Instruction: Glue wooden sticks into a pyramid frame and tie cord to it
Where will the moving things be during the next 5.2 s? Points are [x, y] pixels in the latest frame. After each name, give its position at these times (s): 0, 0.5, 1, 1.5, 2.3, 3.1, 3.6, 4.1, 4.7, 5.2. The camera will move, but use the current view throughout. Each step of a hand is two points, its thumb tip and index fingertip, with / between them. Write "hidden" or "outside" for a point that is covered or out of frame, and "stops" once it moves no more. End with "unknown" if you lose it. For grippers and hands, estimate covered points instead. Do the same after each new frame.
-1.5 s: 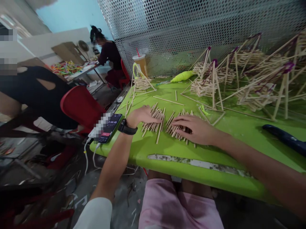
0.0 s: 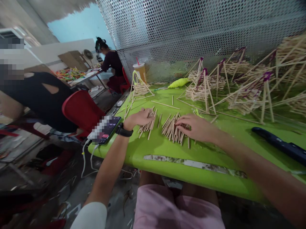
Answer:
small bunch of longer wooden sticks: [148, 123] [148, 123] [150, 123] [152, 123] [153, 125] [156, 124] [142, 117] [135, 115] [130, 116] [128, 119]
right hand: [177, 127]/[173, 128] [173, 127]/[170, 126] [163, 128]/[155, 127] [164, 130]/[156, 127] [163, 134]/[157, 129] [164, 133]/[158, 130] [163, 133]/[158, 128] [163, 133]/[158, 127] stops

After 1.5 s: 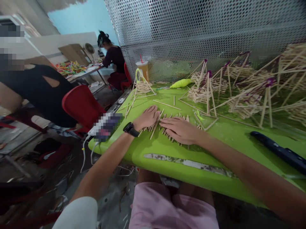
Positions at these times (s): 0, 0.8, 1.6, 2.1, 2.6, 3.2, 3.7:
small bunch of longer wooden sticks: [153, 122] [155, 124] [158, 124] [144, 116] [137, 114] [132, 114] [130, 117]
left hand: [159, 112]/[157, 108] [158, 117]/[155, 110] [161, 120]/[161, 112] [150, 114]/[151, 107] [148, 118]/[147, 112] [148, 118]/[146, 109] [156, 126]/[153, 117]

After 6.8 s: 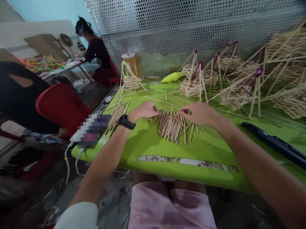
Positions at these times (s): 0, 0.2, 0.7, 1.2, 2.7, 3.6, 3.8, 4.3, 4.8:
single short wooden stick: hidden hidden [152, 120] [152, 120] hidden hidden hidden [174, 101] [172, 99]
left hand: [160, 114]/[156, 116] [160, 114]/[157, 116] [153, 115]/[153, 109] [157, 113]/[158, 110] [170, 135]/[168, 132] [168, 125]/[166, 128] [169, 124]/[166, 125] [175, 103]/[174, 105] [172, 101]/[173, 107]
right hand: [179, 112]/[179, 115] [177, 114]/[177, 116] [178, 115]/[176, 116] [181, 112]/[179, 113] [173, 125]/[173, 126] [176, 121]/[176, 124] [176, 121]/[176, 125] [177, 102]/[172, 106] [178, 106]/[169, 98]

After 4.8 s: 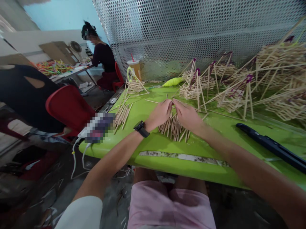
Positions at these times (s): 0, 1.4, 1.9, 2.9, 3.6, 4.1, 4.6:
right hand: [177, 108]/[170, 101] [177, 107]/[170, 104] [177, 112]/[171, 103] [175, 107]/[172, 108] [175, 106]/[172, 112] [172, 103]/[173, 111] [174, 101]/[176, 109]

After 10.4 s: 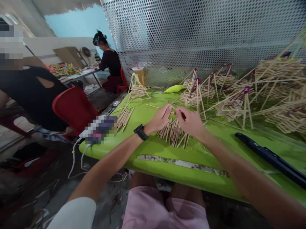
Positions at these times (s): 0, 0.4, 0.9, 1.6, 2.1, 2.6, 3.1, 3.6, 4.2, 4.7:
left hand: [174, 106]/[169, 114] [173, 104]/[171, 113] [174, 103]/[171, 112] [173, 101]/[171, 109] [41, 144]/[50, 158] unknown
right hand: [176, 111]/[177, 117] [176, 110]/[174, 113] [177, 111]/[175, 115] [176, 107]/[173, 116] [172, 112]/[173, 121] [172, 113]/[173, 121] [171, 114]/[174, 121] stops

